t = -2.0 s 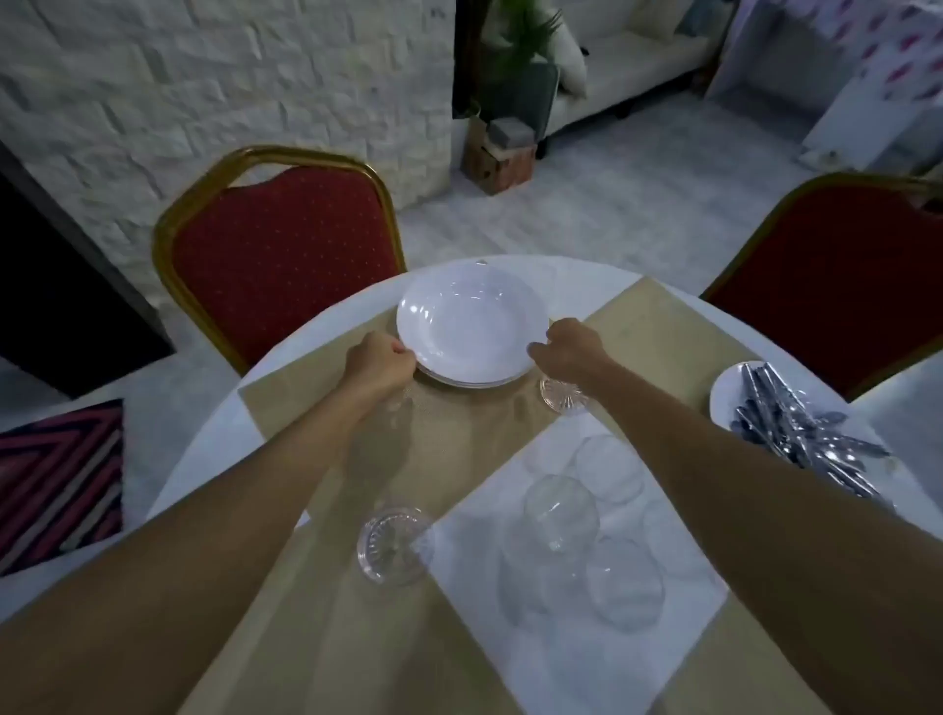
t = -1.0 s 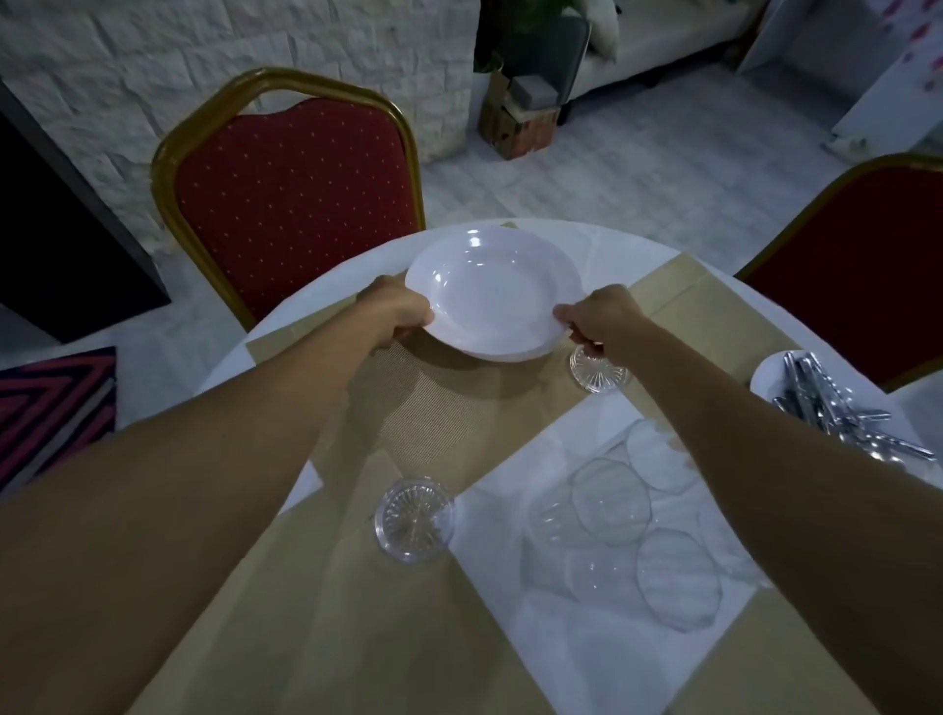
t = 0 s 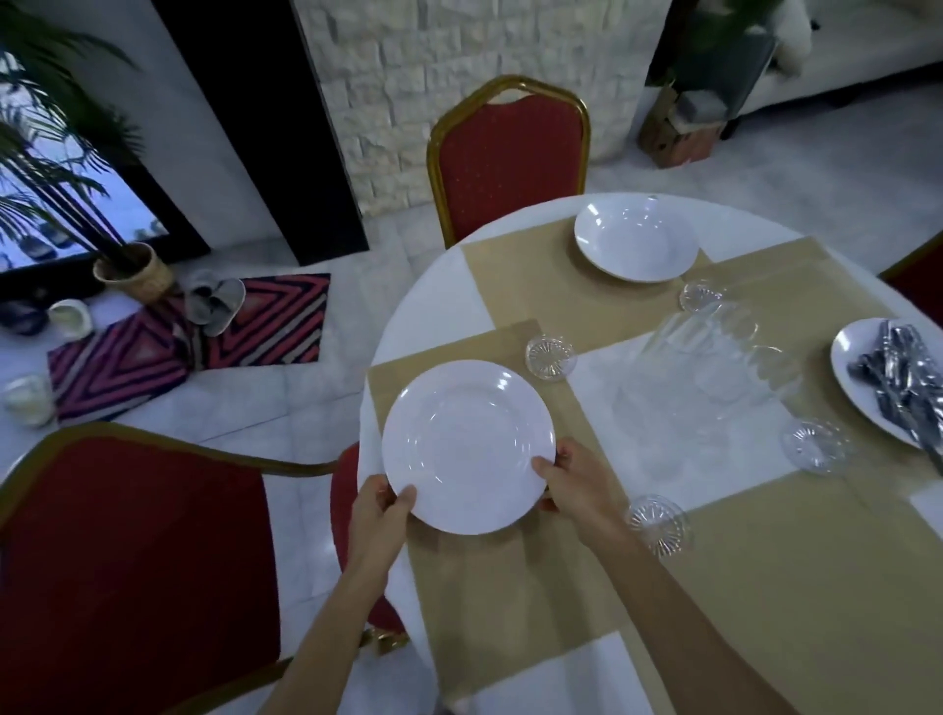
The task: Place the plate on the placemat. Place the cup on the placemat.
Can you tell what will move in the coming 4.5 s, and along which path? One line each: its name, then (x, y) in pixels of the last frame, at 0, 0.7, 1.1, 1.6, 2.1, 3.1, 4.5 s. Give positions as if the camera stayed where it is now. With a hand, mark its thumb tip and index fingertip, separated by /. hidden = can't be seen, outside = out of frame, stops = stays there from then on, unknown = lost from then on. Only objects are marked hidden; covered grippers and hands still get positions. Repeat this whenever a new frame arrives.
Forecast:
white plate: (469, 447) (463, 406) stops
tall clear glass: (666, 354) (666, 354) (666, 354) (672, 351) (678, 348) (561, 330) (561, 331)
left hand: (411, 490)/(405, 495) (405, 432)/(400, 437) (406, 439)/(407, 436) (549, 373)/(550, 352) (675, 367)/(669, 310) (578, 337)/(566, 285) (863, 403)/(883, 380)
right hand: (539, 463)/(543, 465) (523, 419)/(524, 428) (528, 413)/(526, 425) (625, 368)/(619, 358) (732, 348)/(726, 337) (602, 331)/(591, 313) (884, 430)/(891, 397)

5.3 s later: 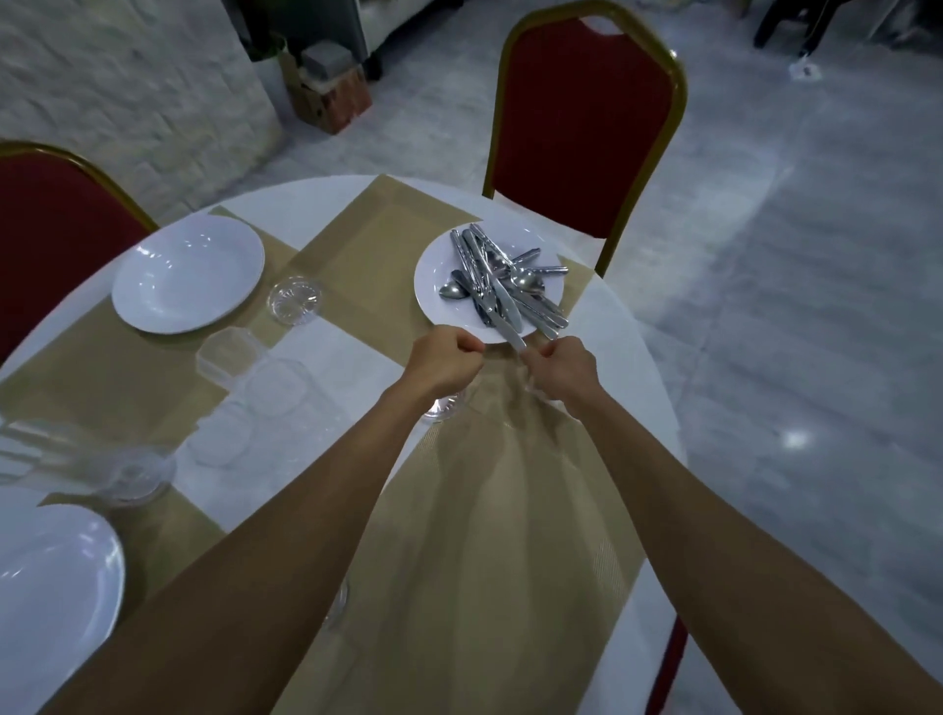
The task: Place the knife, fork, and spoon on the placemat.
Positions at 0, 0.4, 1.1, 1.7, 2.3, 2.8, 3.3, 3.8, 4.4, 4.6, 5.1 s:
silver table knife: (494, 310) (507, 313) (389, 600) outside outside (96, 713) (111, 702) stops
left hand: (473, 359)/(487, 350) (470, 364)/(480, 358) (353, 567)/(367, 567) outside outside outside outside (320, 560)/(329, 542) (447, 361)/(457, 354) (448, 336)/(457, 328) (474, 293)/(473, 280)
right hand: (523, 342)/(532, 376) (535, 352)/(532, 363) (484, 651)/(481, 665) (198, 702)/outside (199, 626)/(203, 625) (183, 613)/(187, 615) (168, 636)/(177, 625) (373, 508)/(382, 500) (494, 344)/(493, 343) (498, 325)/(493, 322) (533, 288)/(530, 287)

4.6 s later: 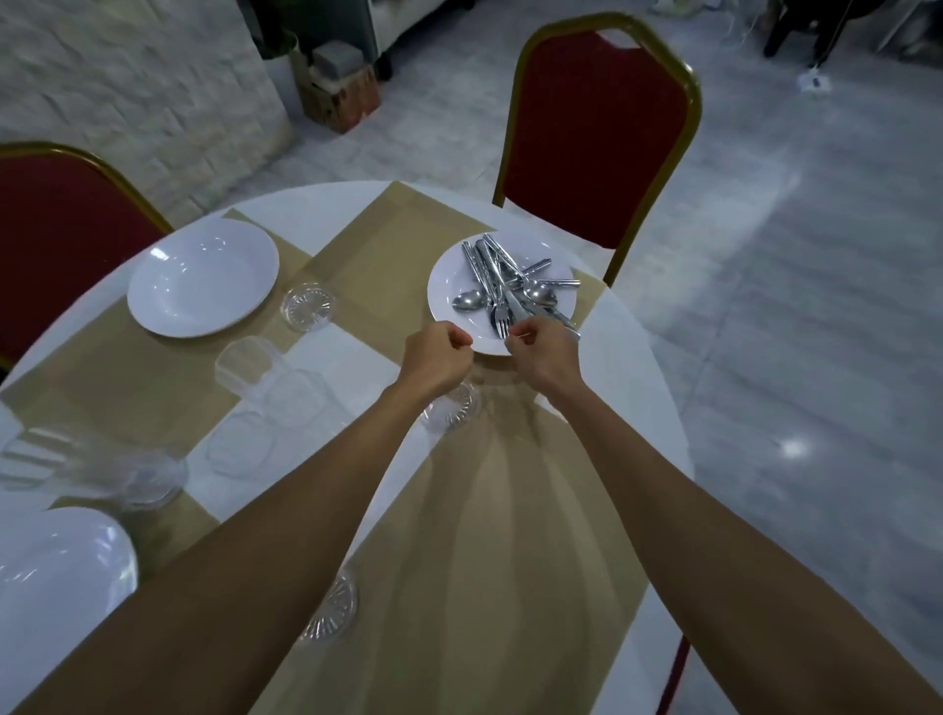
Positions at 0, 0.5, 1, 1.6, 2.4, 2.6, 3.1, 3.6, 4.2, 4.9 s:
silver spoon: hidden (519, 269) (516, 277) (524, 290) (358, 632) outside outside outside outside outside
left hand: (462, 348)/(470, 341) (487, 306)/(486, 292) (487, 314)/(493, 310) (488, 341)/(496, 336) (356, 650)/(356, 654) outside outside outside outside outside
right hand: (511, 339)/(506, 335) (546, 302)/(543, 301) (542, 298)/(555, 299) (551, 318)/(549, 329) (403, 699)/(405, 701) outside outside outside/(245, 713) outside outside

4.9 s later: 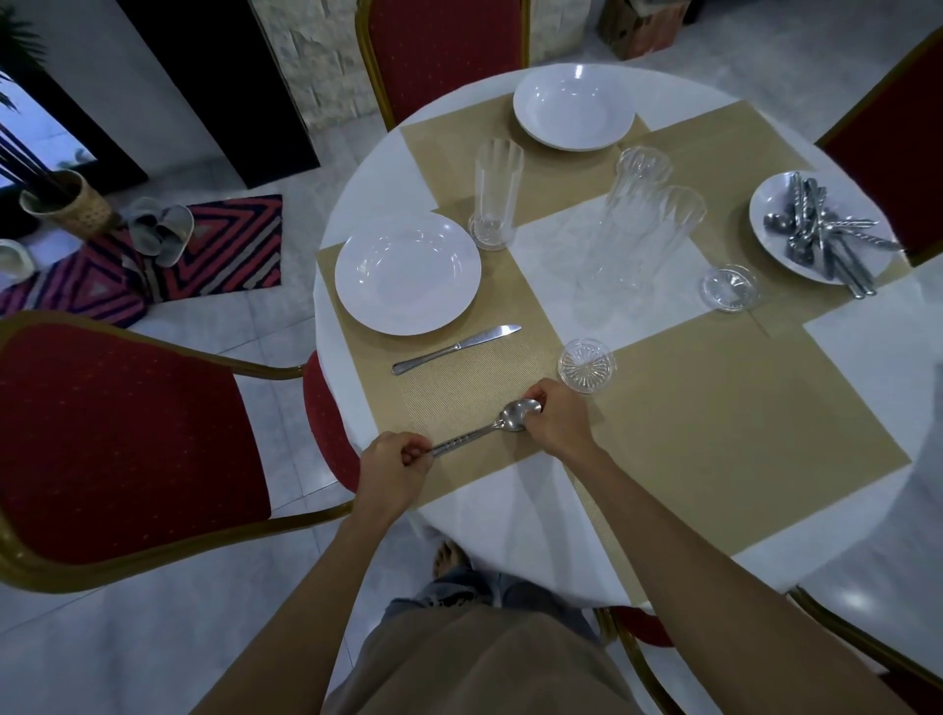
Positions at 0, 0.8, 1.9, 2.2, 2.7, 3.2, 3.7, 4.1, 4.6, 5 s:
silver fork: hidden hidden (818, 217) (818, 217) (813, 208) (826, 225) (731, 374) (583, 417) (468, 400) (447, 395)
left hand: (428, 457)/(429, 449) (483, 429)/(482, 410) (796, 258)/(799, 258) (782, 243)/(784, 250) (796, 230)/(792, 240) (781, 247)/(789, 253) (716, 365)/(734, 360) (568, 424)/(567, 411) (422, 419)/(427, 404) (408, 418)/(408, 403)
right hand: (531, 414)/(524, 403) (561, 413)/(565, 391) (844, 267)/(834, 261) (833, 241)/(821, 256) (822, 231)/(822, 226) (805, 245)/(810, 255) (728, 388)/(729, 392) (608, 420)/(610, 424) (499, 397)/(500, 400) (468, 389)/(480, 385)

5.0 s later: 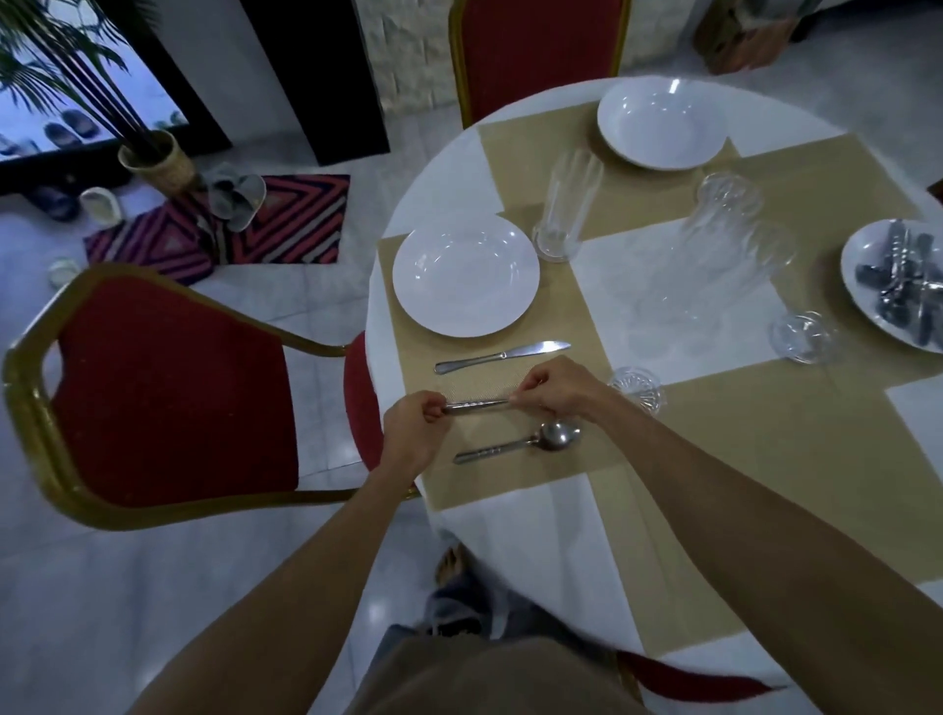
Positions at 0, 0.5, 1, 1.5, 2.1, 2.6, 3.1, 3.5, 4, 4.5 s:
silver spoon: (517, 444) (517, 444) (517, 444) (517, 444) (517, 444) (510, 447) (504, 449) stops
silver fork: (486, 404) (493, 398) (504, 396) stops
left hand: (444, 420)/(446, 405) (455, 413)/(451, 405) (455, 412)/(451, 406) (457, 413)/(454, 408) (455, 413)/(452, 406) (464, 467)/(460, 444) (463, 471)/(464, 454) (465, 468)/(463, 452) stops
right hand: (508, 401)/(521, 399) (507, 394)/(530, 383) (554, 397)/(544, 376) (560, 401)/(547, 383) (557, 402)/(549, 381) (552, 423)/(548, 398) (548, 441)/(542, 425) (548, 438)/(532, 428) (536, 438)/(521, 437) (533, 440)/(522, 437)

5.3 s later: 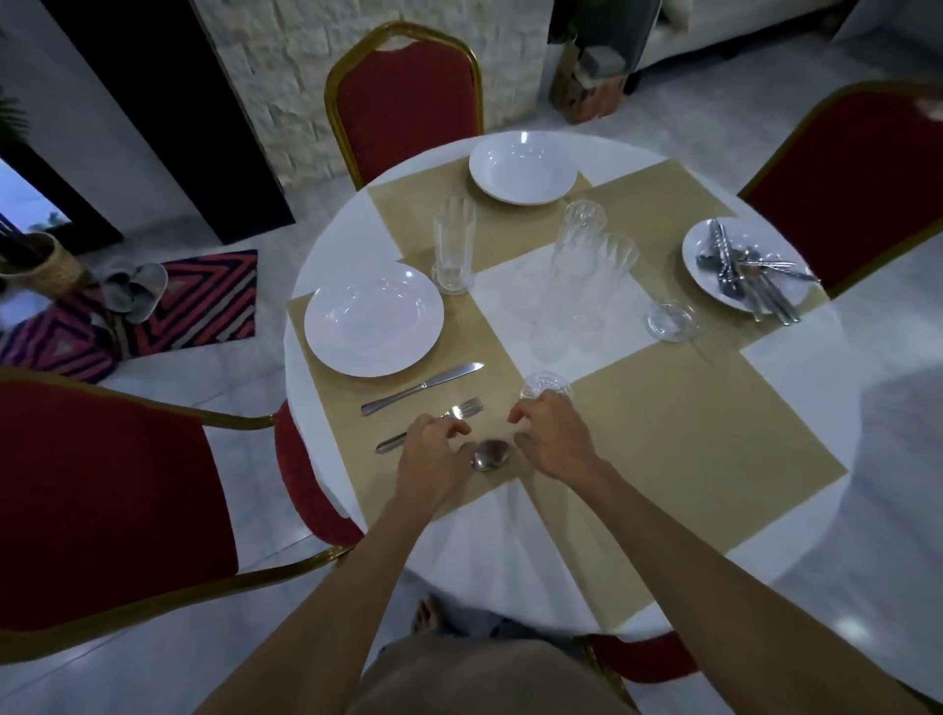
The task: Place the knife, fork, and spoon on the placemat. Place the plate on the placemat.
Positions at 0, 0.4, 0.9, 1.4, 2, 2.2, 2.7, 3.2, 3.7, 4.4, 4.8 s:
tall clear glass: hidden (573, 283) (572, 283) (575, 282) (572, 363) (567, 370) (565, 372) (561, 374) (561, 374) hidden hidden
left hand: (473, 445)/(467, 430) (549, 362)/(540, 350) (583, 294)/(546, 257) (587, 290)/(558, 256) (585, 378)/(561, 330) (581, 386)/(557, 340) (583, 385)/(556, 340) (542, 343)/(544, 287) (583, 216)/(584, 198) (512, 177)/(500, 167) (497, 180)/(474, 170)
right hand: (519, 435)/(510, 418) (580, 365)/(581, 346) (598, 305)/(605, 281) (605, 305)/(594, 288) (590, 388)/(589, 364) (585, 391)/(589, 369) (585, 397)/(590, 372) (636, 359)/(635, 330) (624, 206)/(620, 186) (562, 173)/(571, 171) (561, 179)/(579, 174)

